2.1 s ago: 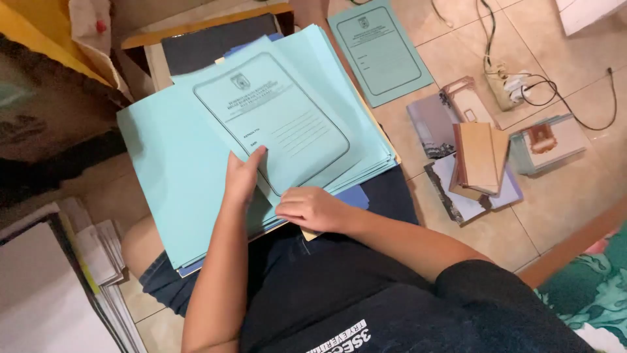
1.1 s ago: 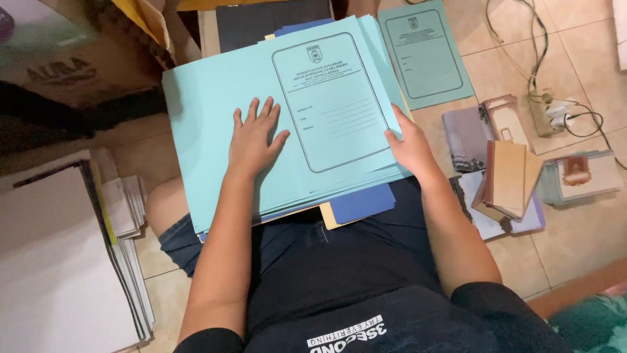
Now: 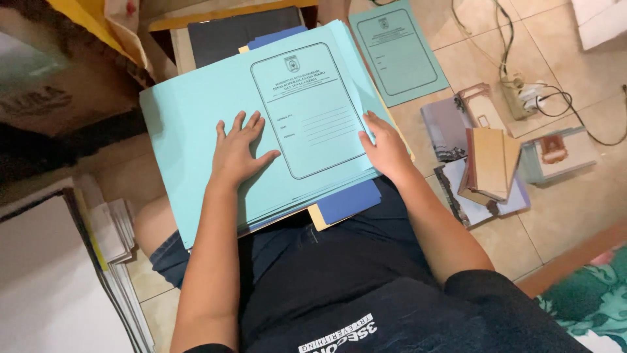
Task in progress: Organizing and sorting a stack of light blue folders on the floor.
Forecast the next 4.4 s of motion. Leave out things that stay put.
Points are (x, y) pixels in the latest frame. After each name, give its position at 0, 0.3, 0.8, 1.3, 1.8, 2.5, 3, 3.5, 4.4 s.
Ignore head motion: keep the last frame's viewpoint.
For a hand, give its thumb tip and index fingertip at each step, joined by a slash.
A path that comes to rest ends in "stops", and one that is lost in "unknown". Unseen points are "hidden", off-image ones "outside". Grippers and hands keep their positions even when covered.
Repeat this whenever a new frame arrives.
light blue printed folder: (306, 111) (307, 111) (307, 110) (275, 110) (275, 127) stops
left hand: (278, 153)/(262, 120) (279, 152)/(262, 120) (280, 152)/(263, 120) (260, 140)/(261, 120) (236, 134)/(225, 111) (253, 69)/(236, 53) (274, 113)/(263, 94) (274, 112)/(263, 93) (285, 116)/(264, 96)
right hand: (359, 134)/(364, 117) (369, 116)/(369, 105) (358, 120)/(363, 105) (276, 159)/(267, 133) (278, 153)/(263, 130) (301, 127)/(293, 105) (317, 129)/(309, 107) (374, 154)/(366, 131) (313, 81)/(325, 53)

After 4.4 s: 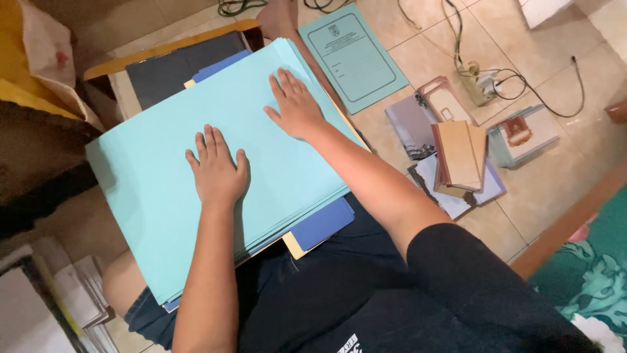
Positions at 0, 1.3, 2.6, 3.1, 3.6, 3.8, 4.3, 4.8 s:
left hand: (241, 151)/(217, 132) (229, 150)/(210, 131) (220, 145)/(206, 124) (221, 144)/(207, 125) (220, 145)/(208, 126) (220, 145)/(208, 125) (220, 139)/(207, 126) (222, 137)/(207, 124)
right hand: (265, 110)/(274, 79) (258, 146)/(259, 112) (258, 85)/(264, 59) (302, 146)/(308, 117) (216, 125)/(211, 96) (233, 148)/(230, 117) (244, 199)/(231, 171) (254, 214)/(235, 186)

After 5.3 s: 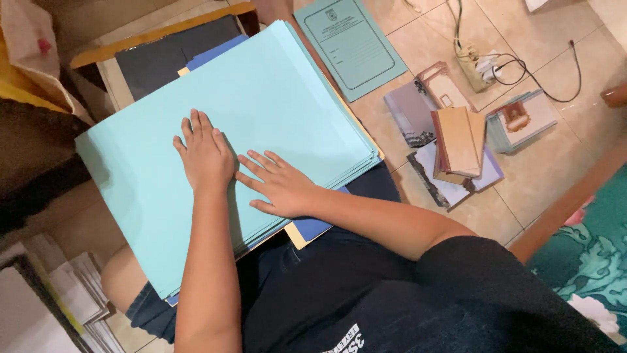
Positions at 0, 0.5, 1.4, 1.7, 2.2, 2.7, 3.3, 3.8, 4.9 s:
left hand: (215, 130)/(202, 115) (195, 100)/(177, 84) (217, 133)/(201, 113) (212, 136)/(200, 117) (203, 114)/(185, 96) (214, 128)/(199, 110) (203, 132)/(193, 114) (200, 101)/(180, 85) (217, 120)/(198, 100)
right hand: (251, 202)/(233, 173) (261, 182)/(253, 144) (250, 188)/(248, 147) (235, 134)/(231, 97) (280, 121)/(288, 85) (285, 136)/(297, 101) (226, 134)/(216, 100) (274, 107)/(289, 76) (257, 74)/(272, 45)

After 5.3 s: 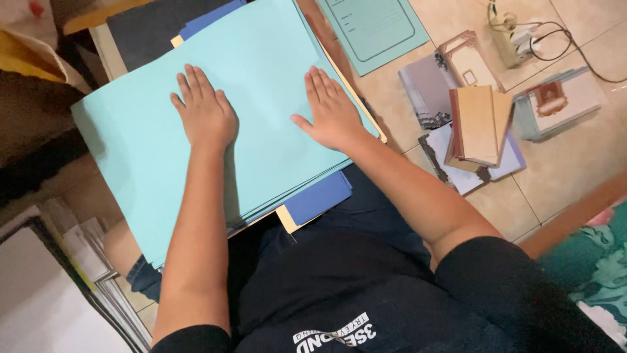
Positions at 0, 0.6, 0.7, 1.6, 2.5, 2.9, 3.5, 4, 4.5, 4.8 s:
light blue printed folder: (372, 22) (372, 22) (372, 22) outside (252, 115) (197, 80) (199, 126) (206, 138) (230, 123) (235, 119)
left hand: (216, 93)/(194, 70) (223, 104)/(207, 83) (225, 103)/(208, 82) (222, 102)/(208, 81) (255, 153)/(228, 131) (209, 151)/(192, 124) (213, 124)/(205, 108) (231, 143)/(205, 109) (233, 141)/(207, 107) (235, 139)/(208, 106)
right hand: (293, 116)/(307, 75) (368, 66)/(364, 63) (373, 64)/(368, 62) (371, 64)/(372, 65) (277, 189)/(289, 184) (322, 117)/(325, 95) (332, 130)/(328, 88) (336, 140)/(335, 104) (326, 129)/(337, 105) (327, 131)/(335, 115)

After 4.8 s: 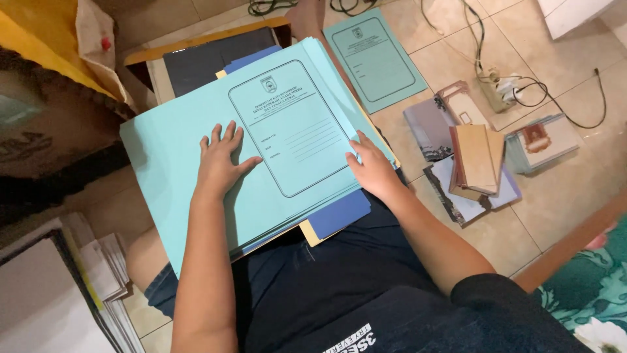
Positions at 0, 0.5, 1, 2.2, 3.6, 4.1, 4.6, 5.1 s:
light blue printed folder: (291, 128) (291, 129) (290, 131) (303, 122) (264, 151) (260, 148) stops
left hand: (264, 158)/(241, 130) (264, 158)/(241, 131) (260, 163)/(243, 136) (292, 135)/(296, 136) (269, 137)/(256, 119) (278, 139)/(262, 118) (273, 131)/(247, 114) (275, 132)/(250, 115)
right hand: (347, 154)/(353, 142) (358, 146)/(354, 132) (354, 150)/(349, 125) (329, 165)/(325, 139) (366, 163)/(348, 146) (290, 83)/(303, 59) (339, 154)/(340, 124) (285, 77)/(295, 52)

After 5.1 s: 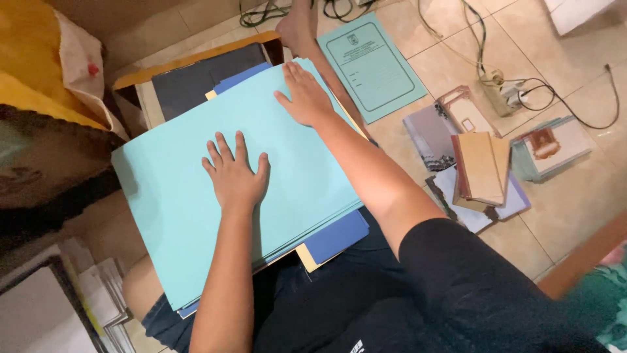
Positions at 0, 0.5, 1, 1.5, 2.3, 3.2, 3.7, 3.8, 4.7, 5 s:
light blue printed folder: (370, 67) (370, 67) (370, 67) (370, 67) (370, 67) (370, 67) (370, 67) (370, 67) (378, 76) (390, 67)
left hand: (265, 155)/(239, 136) (244, 147)/(228, 132) (231, 162)/(227, 142) (236, 115)/(211, 102) (250, 135)/(230, 115) stops
right hand: (274, 95)/(285, 67) (297, 197)/(301, 157) (244, 118)/(241, 91) (311, 150)/(321, 123) (296, 126)/(305, 94) (296, 123)/(304, 91) (387, 138)/(385, 135) (384, 125)/(380, 123) (383, 112)/(383, 113) (422, 36)/(416, 43)

